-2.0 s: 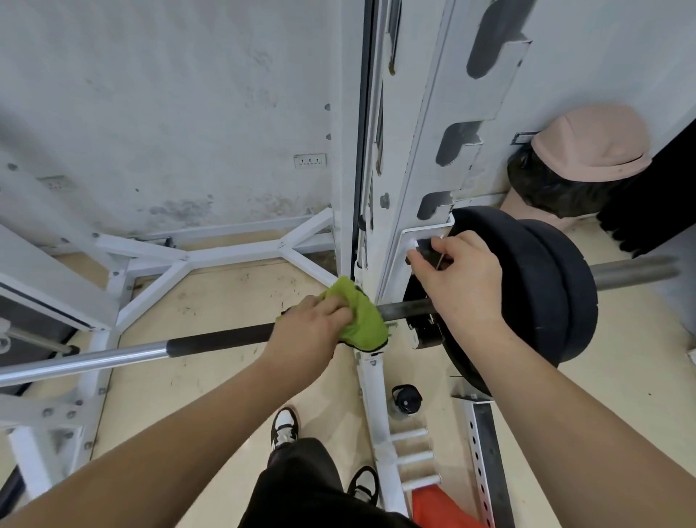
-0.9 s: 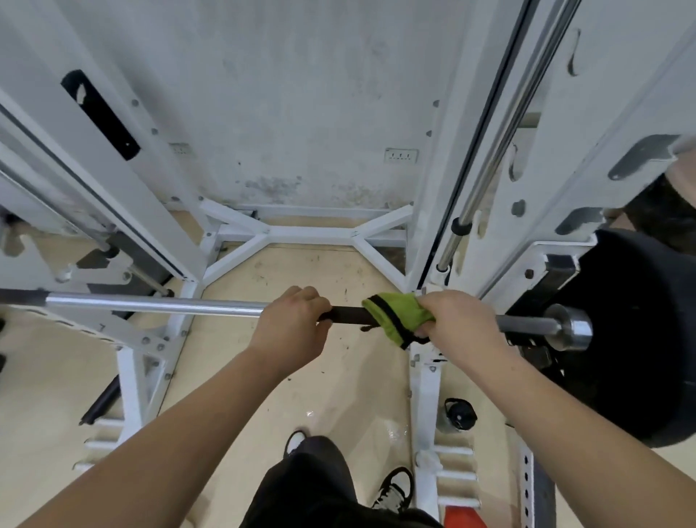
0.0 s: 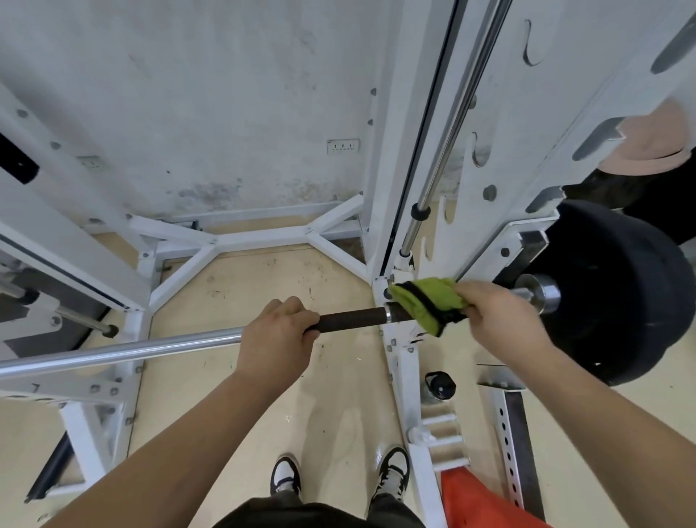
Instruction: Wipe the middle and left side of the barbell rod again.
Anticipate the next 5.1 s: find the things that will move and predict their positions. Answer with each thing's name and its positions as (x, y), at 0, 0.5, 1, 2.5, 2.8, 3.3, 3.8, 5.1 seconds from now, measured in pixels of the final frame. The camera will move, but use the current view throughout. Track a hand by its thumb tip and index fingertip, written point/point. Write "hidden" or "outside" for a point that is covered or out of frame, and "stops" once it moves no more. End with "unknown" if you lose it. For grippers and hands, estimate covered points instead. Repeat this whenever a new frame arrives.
green towel with black trim: (431, 302) (358, 313) (280, 328) (381, 307) (352, 312) (314, 315) (338, 303) (422, 342)
left hand: (312, 335)/(316, 327) (304, 328)/(305, 325) (245, 352)/(249, 311) (373, 307)/(381, 306) (364, 304)/(369, 307) (303, 309)/(305, 312) (323, 315)/(332, 299) (404, 338)/(413, 328)
right hand: (472, 311)/(449, 291) (398, 315)/(377, 305) (313, 332)/(303, 325) (426, 319)/(419, 309) (427, 331)/(426, 317) (378, 324)/(375, 323) (418, 332)/(419, 320) (475, 341)/(473, 339)

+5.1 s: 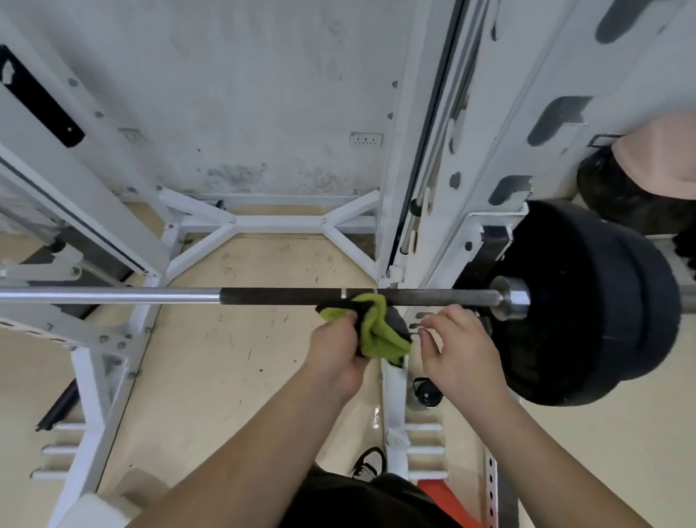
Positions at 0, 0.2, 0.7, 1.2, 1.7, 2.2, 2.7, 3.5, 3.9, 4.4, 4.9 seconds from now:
green towel with black trim: (372, 329) (335, 322) (351, 320) (352, 323) (335, 322) (195, 379) outside outside outside outside outside
left hand: (353, 322)/(366, 314) (336, 318)/(343, 304) (373, 317)/(367, 307) (359, 326)/(345, 314) (340, 328)/(337, 317) (175, 361)/(189, 355) outside outside outside outside outside
right hand: (424, 335)/(423, 333) (452, 344)/(446, 334) (468, 339)/(456, 321) (464, 341)/(453, 321) (450, 326)/(447, 315) (237, 307)/(231, 307) (9, 297)/(5, 304) outside outside outside outside

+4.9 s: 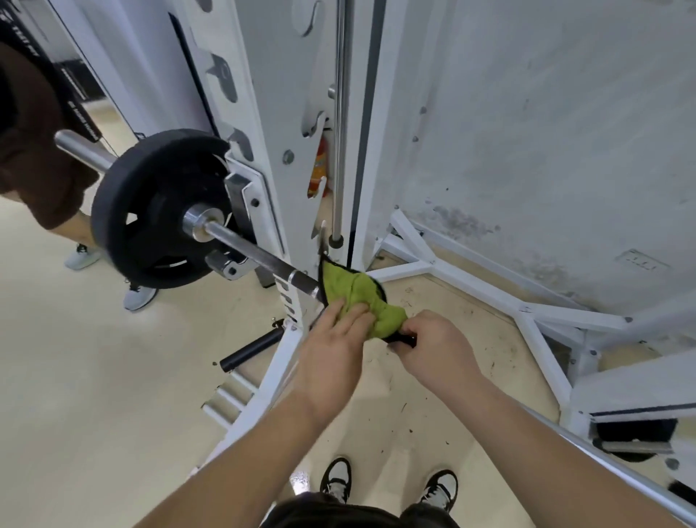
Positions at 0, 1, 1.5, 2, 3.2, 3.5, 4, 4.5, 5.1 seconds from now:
green towel with black trim: (357, 300) (396, 322) (338, 396) (395, 341) (390, 346) (367, 325) (374, 292) (371, 311) (367, 322)
left hand: (340, 338)/(365, 319) (380, 333)/(396, 317) (321, 368)/(323, 368) (396, 335)/(392, 331) (377, 323)/(373, 324) (389, 334)/(381, 330) (374, 265)/(369, 260) (361, 305)/(370, 289) (377, 329)/(381, 300)
right hand: (393, 339)/(397, 339) (448, 326)/(435, 322) (428, 326)/(420, 331) (410, 328)/(401, 333) (427, 331)/(415, 331) (438, 342)/(425, 337) (432, 332)/(420, 312) (428, 325)/(415, 317) (424, 320)/(413, 316)

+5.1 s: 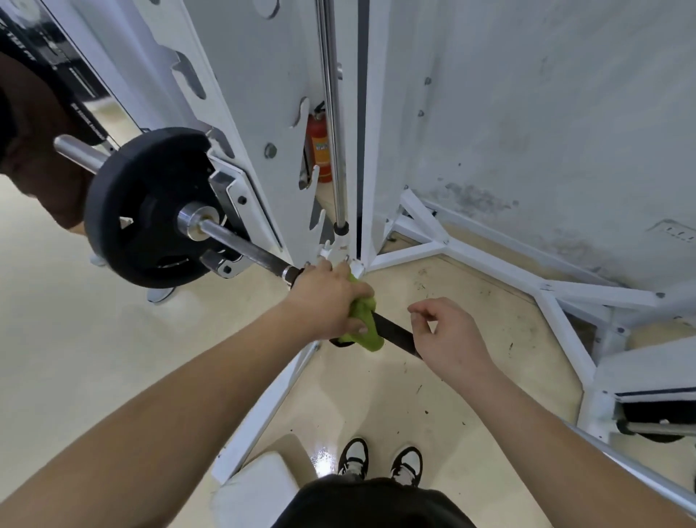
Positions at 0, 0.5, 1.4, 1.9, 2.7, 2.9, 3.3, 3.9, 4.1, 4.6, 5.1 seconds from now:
green towel with black trim: (361, 318) (435, 371) (317, 284) (281, 267) (285, 276) (266, 250) (262, 248) (218, 241) (225, 243) (230, 243) (261, 227)
left hand: (370, 325)/(375, 295) (436, 337)/(441, 334) (306, 283)/(321, 276) (257, 262)/(276, 251) (258, 270)/(275, 256) (256, 274)/(271, 259) (257, 260)/(270, 257) (201, 226)/(203, 219) (219, 232)/(207, 229) (213, 240)/(204, 218) (261, 244)/(255, 214)
right hand: (418, 315)/(408, 311) (449, 327)/(431, 313) (344, 289)/(336, 287) (306, 279)/(306, 275) (310, 286)/(308, 284) (307, 286)/(305, 284) (307, 285)/(305, 283) (277, 264)/(283, 271) (280, 264)/(284, 268) (280, 264)/(282, 270) (325, 264)/(316, 264)

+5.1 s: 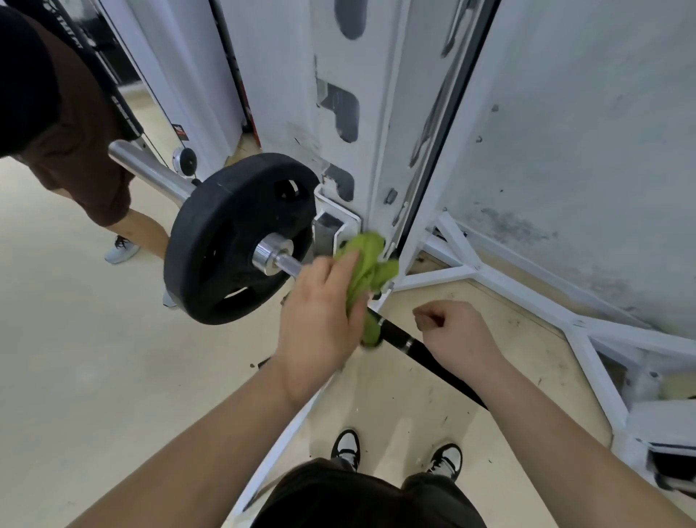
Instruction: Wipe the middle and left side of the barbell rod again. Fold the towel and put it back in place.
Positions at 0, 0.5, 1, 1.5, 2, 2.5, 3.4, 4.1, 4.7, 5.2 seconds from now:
green towel with black trim: (365, 279) (385, 303) (358, 385) (342, 338) (348, 336) (370, 274) (474, 368) outside outside outside
left hand: (364, 299)/(358, 263) (369, 310)/(381, 275) (336, 357)/(337, 352) (330, 320)/(337, 318) (340, 327)/(344, 324) (374, 298)/(375, 274) (438, 379)/(490, 366) outside/(531, 527) outside outside
right hand: (428, 322)/(414, 321) (458, 323)/(444, 326) (422, 333)/(416, 337) (409, 337)/(403, 341) (406, 339)/(406, 344) (431, 330)/(417, 326) (511, 392)/(504, 403) outside outside outside

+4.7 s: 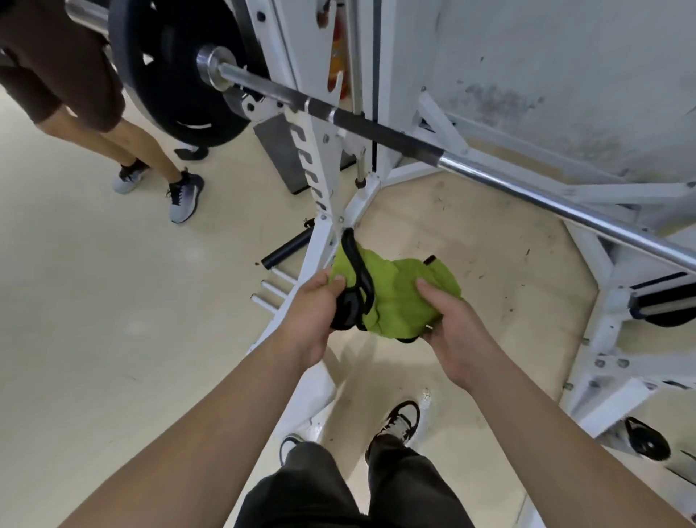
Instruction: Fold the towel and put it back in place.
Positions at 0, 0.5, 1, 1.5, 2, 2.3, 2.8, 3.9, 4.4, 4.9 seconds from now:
green towel with black trim: (391, 294) (287, 355) (314, 410) (315, 418) (267, 393) (293, 364) (296, 364) (292, 363) (286, 395) (296, 388)
left hand: (341, 277)/(357, 281) (284, 335)/(294, 312) (307, 376)/(321, 366) (299, 387)/(315, 365) (272, 375)/(273, 351) (267, 370)/(277, 360) (279, 346)/(282, 346) (257, 353)/(263, 352) (273, 415)/(275, 415) (268, 384)/(273, 381)
right hand: (416, 288)/(407, 282) (278, 376)/(294, 341) (299, 438)/(330, 392) (323, 434)/(330, 379) (282, 370)/(285, 359) (303, 346)/(306, 343) (326, 351)/(325, 341) (308, 336)/(304, 339) (316, 372)/(316, 375) (320, 357)/(324, 361)

